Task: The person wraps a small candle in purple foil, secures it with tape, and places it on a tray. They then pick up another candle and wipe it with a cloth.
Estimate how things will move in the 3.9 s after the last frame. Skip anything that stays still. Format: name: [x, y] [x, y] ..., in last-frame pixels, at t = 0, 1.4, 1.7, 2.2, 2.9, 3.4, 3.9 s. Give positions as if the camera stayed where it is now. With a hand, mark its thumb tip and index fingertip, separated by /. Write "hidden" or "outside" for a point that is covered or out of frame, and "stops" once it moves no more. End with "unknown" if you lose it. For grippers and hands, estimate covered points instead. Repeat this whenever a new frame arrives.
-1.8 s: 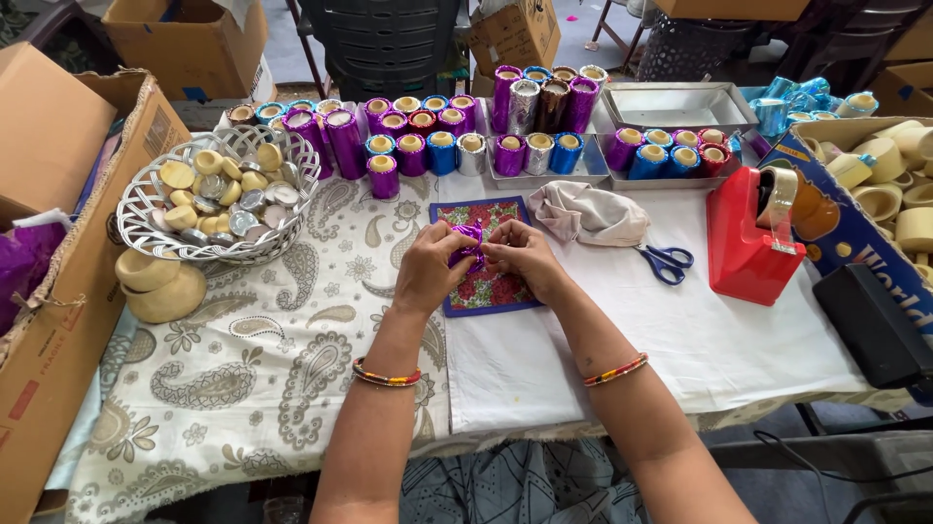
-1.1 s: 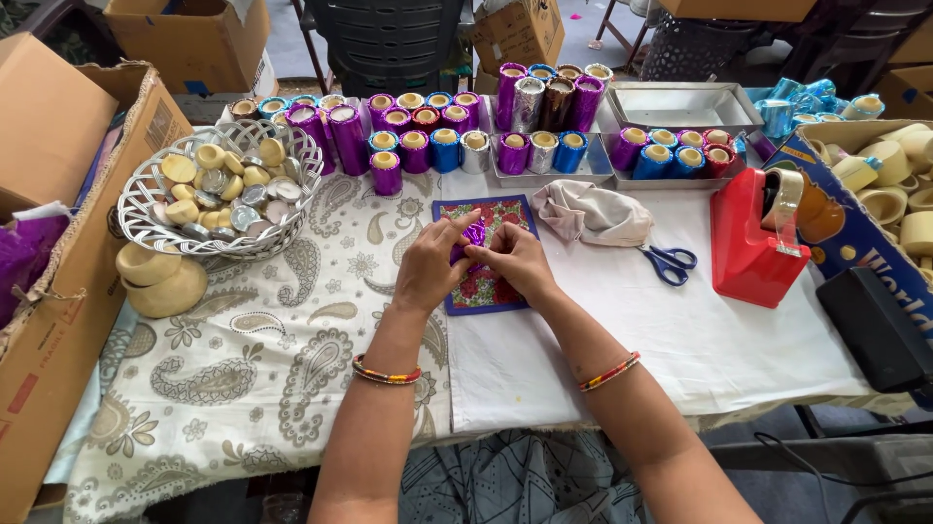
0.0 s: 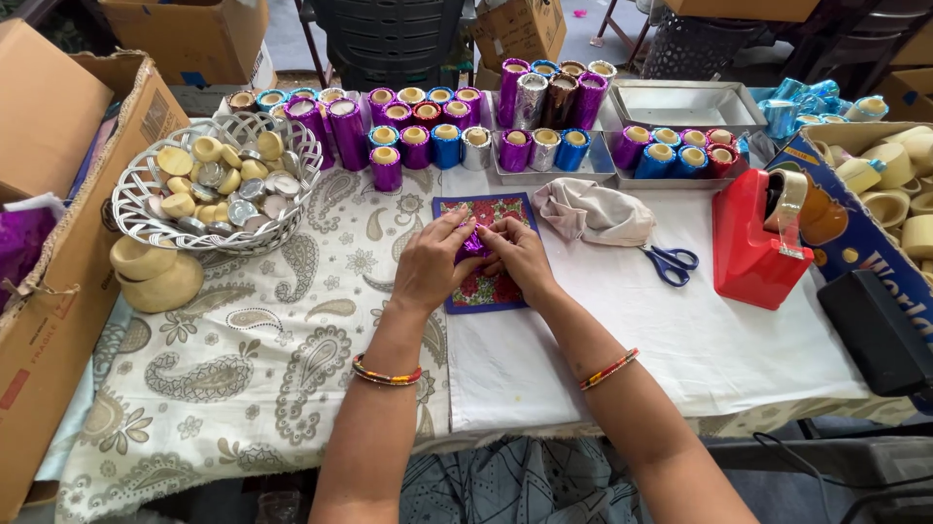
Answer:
left hand: [478, 260]/[473, 218] [473, 229]/[432, 190] [490, 268]/[434, 184] [484, 266]/[434, 188] [453, 250]/[455, 209] [464, 256]/[457, 194] [479, 263]/[474, 217]
right hand: [483, 231]/[484, 237] [472, 262]/[492, 204] [487, 238]/[494, 200] [471, 255]/[484, 240] [470, 259]/[484, 246] [493, 233]/[491, 237] [501, 225]/[522, 171]

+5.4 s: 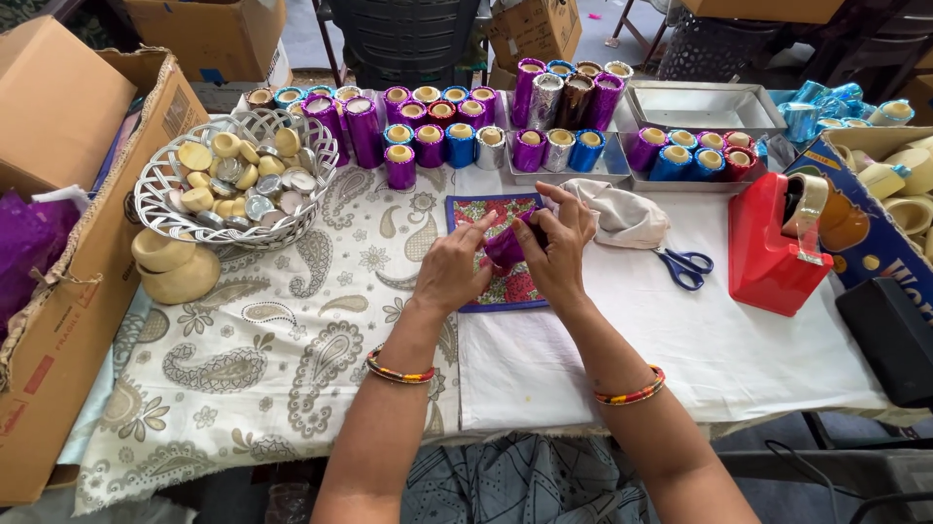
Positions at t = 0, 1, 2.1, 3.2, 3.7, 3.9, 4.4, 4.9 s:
purple foil-wrapped candle: [509, 243] [494, 247] [491, 231] [474, 229] [479, 228] [478, 231] [483, 235] [486, 232]
left hand: [491, 267]/[492, 209] [509, 290]/[487, 211] [498, 257]/[460, 185] [481, 230]/[448, 183] [502, 260]/[452, 181] [502, 261]/[455, 183] [501, 246]/[461, 214] [500, 241]/[484, 236]
right hand: [514, 225]/[526, 231] [508, 232]/[519, 225] [495, 237]/[516, 212] [493, 246]/[513, 222] [493, 251]/[496, 234] [492, 254]/[494, 240] [495, 254]/[496, 240] [486, 271]/[491, 233]

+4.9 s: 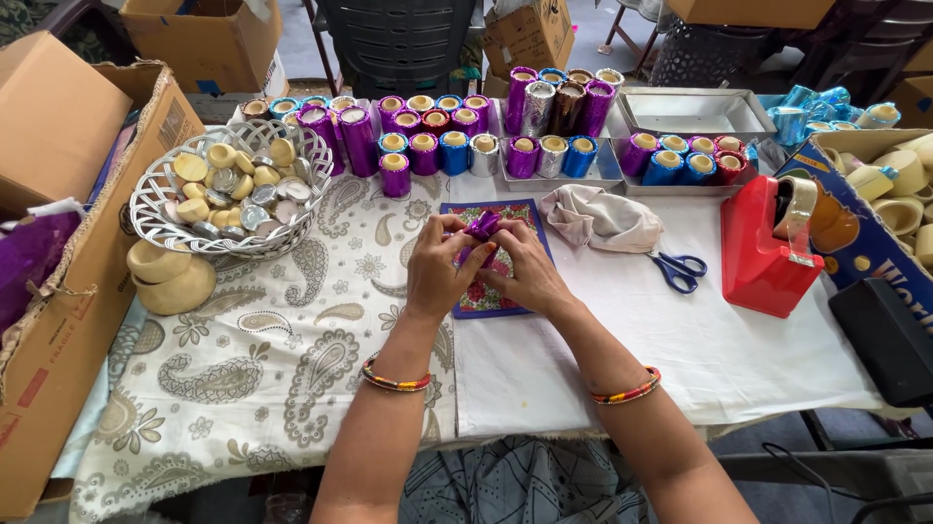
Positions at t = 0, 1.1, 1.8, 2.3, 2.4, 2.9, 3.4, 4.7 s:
left hand: [493, 247]/[477, 242] [475, 259]/[473, 239] [470, 259]/[472, 244] [474, 255]/[474, 241] [473, 251]/[476, 239] [472, 250]/[471, 236] [477, 261]/[480, 244] [478, 265]/[477, 240]
right hand: [480, 276]/[484, 238] [489, 262]/[492, 241] [483, 265]/[488, 247] [481, 264]/[487, 244] [480, 263]/[486, 242] stops

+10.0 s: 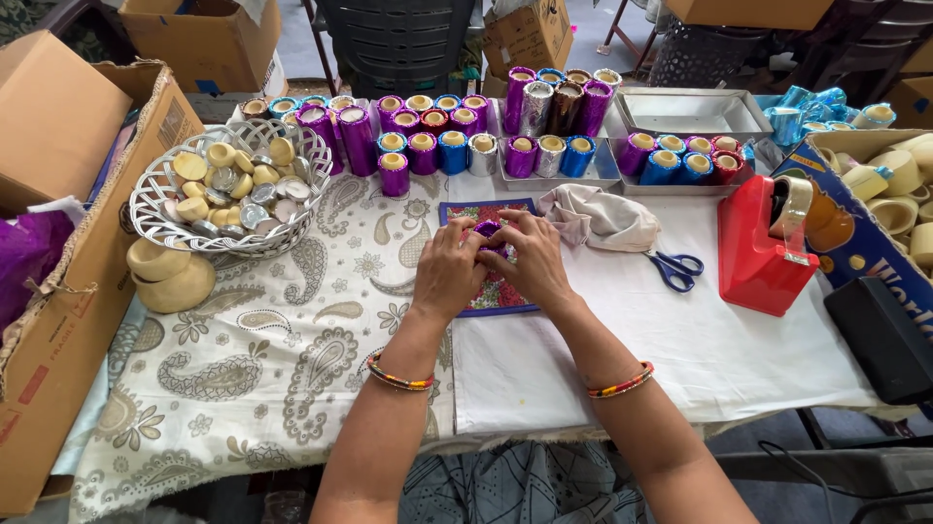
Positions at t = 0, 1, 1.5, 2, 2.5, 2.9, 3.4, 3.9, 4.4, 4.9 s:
left hand: [483, 262]/[482, 240] [485, 267]/[481, 232] [483, 263]/[481, 234] [479, 260]/[482, 238] [484, 262]/[486, 232] [479, 264]/[476, 207] [478, 265]/[477, 222] [480, 268]/[480, 216] [486, 263]/[463, 198] [482, 269]/[475, 210]
right hand: [482, 258]/[492, 244] [486, 257]/[493, 237] [485, 254]/[497, 232] [485, 258]/[494, 236] [484, 256]/[496, 233] [481, 263]/[485, 242] [479, 263]/[479, 244] [474, 262]/[479, 241] [477, 262]/[494, 220] [483, 264]/[489, 239]

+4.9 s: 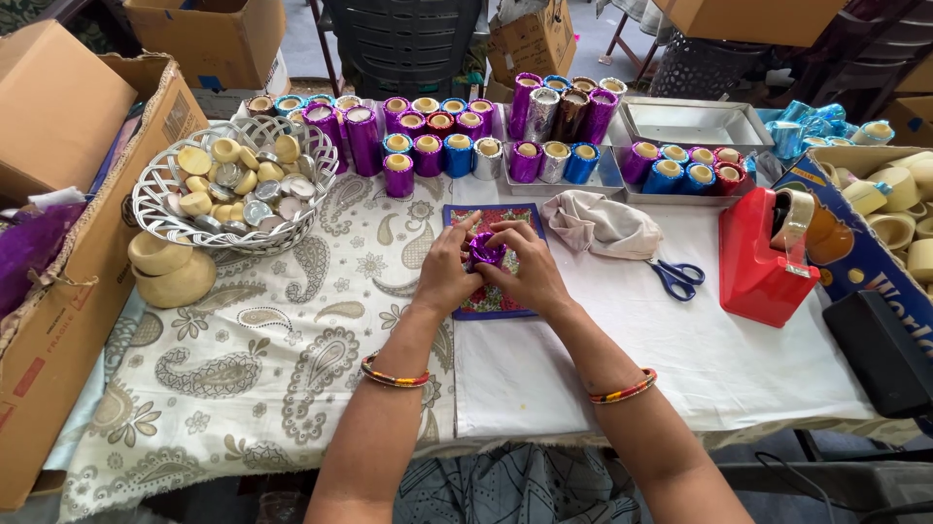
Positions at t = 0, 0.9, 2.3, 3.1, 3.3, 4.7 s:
purple foil-wrapped candle: [484, 250] [488, 251] [490, 252] [491, 249] [492, 250] [502, 257]
left hand: [483, 272]/[478, 212] [492, 271]/[482, 245] [488, 274]/[483, 237] [490, 271]/[486, 243] [490, 272]/[489, 245] [512, 278]/[493, 255]
right hand: [484, 267]/[491, 242] [485, 263]/[494, 251] [482, 267]/[495, 256] [483, 262]/[500, 248] [483, 262]/[499, 243] [869, 301]/[888, 273]

